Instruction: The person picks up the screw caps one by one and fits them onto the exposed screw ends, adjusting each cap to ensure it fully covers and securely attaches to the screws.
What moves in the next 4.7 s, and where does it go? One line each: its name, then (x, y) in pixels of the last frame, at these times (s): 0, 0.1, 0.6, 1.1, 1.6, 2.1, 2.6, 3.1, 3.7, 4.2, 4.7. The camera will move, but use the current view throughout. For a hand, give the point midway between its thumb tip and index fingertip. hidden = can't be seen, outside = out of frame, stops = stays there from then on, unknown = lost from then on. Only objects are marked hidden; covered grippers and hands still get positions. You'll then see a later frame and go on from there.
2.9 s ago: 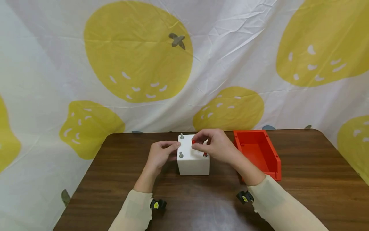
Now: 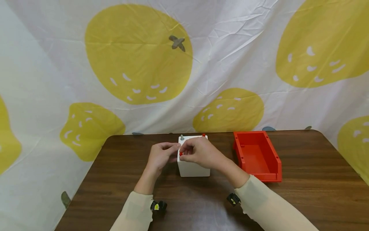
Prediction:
right hand: (183, 155) (183, 155) (183, 155) (183, 156) (186, 151) (193, 145) (200, 142) (212, 138) (227, 134) (237, 133) (241, 137)

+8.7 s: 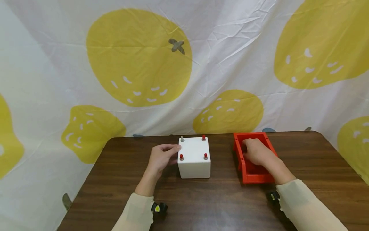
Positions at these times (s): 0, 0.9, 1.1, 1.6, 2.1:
small red screw cap: hidden (242, 139) (241, 137) (237, 134) (232, 132)
right hand: (241, 150) (240, 140) (239, 138) (236, 134) (230, 133)

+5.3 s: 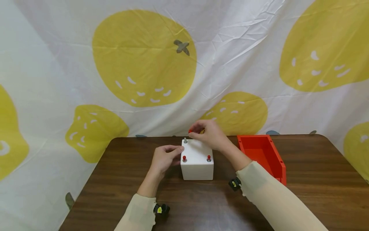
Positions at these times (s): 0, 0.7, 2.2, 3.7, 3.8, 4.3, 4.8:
small red screw cap: (190, 132) (186, 135) (185, 138) stops
right hand: (191, 132) (187, 135) (187, 138) (187, 140) (188, 139) (191, 137) (198, 135)

